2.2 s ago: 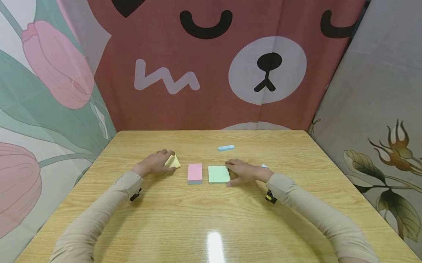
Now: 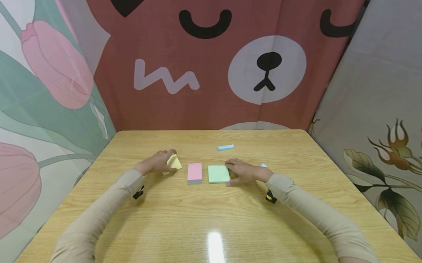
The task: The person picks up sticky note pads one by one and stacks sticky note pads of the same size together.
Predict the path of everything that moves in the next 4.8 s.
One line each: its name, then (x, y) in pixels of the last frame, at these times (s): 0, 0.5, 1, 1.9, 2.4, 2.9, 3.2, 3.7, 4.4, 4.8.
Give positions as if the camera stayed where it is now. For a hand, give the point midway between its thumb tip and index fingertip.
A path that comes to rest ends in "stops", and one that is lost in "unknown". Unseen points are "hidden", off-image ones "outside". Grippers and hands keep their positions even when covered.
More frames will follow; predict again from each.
yellow square sticky note pad: (174, 162) (174, 163) (173, 159) (171, 162) (165, 169) (161, 169) (160, 169) (161, 168) (163, 161) (173, 155)
left hand: (178, 162) (178, 161) (178, 158) (179, 161) (175, 162) (172, 162) (171, 160) (169, 157) (167, 149) (172, 145)

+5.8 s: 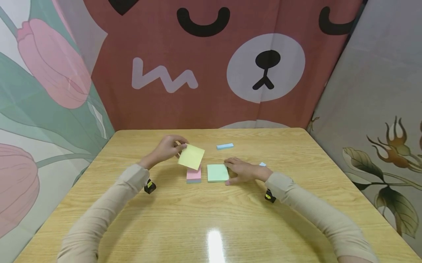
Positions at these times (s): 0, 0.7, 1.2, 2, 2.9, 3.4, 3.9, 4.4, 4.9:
yellow square sticky note pad: (191, 156) (206, 159) (213, 164) (215, 169) (217, 171) stops
left hand: (189, 146) (203, 149) (209, 154) (211, 162) (212, 166) stops

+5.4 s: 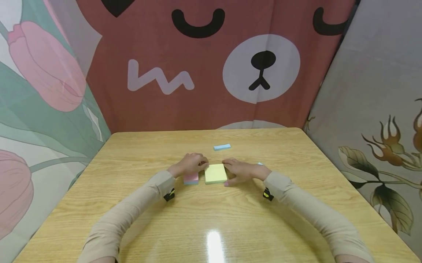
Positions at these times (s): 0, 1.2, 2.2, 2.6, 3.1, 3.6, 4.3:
left hand: (209, 167) (213, 161) (223, 151) (226, 149) (226, 151) stops
right hand: (225, 173) (236, 169) (251, 169) (254, 173) stops

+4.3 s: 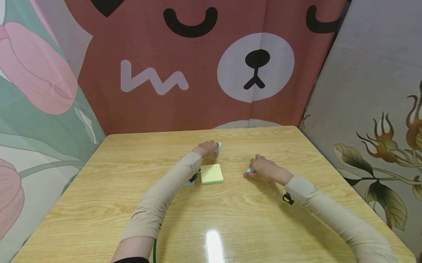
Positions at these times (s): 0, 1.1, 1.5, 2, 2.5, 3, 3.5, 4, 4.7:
narrow blue sticky note pad: (250, 170) (251, 171) (251, 170) (247, 169) (240, 170) (238, 170) (236, 171) stops
right hand: (251, 173) (251, 173) (250, 174) (246, 173) (239, 172) (237, 173) (236, 175) (233, 175) (235, 171)

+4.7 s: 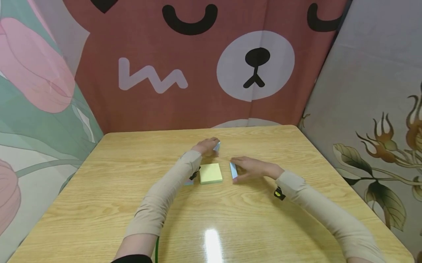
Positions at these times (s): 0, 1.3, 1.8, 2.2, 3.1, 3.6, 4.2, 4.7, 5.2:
left hand: (222, 147) (219, 152) (221, 150) (221, 151) (218, 142) (214, 142) (217, 140) stops

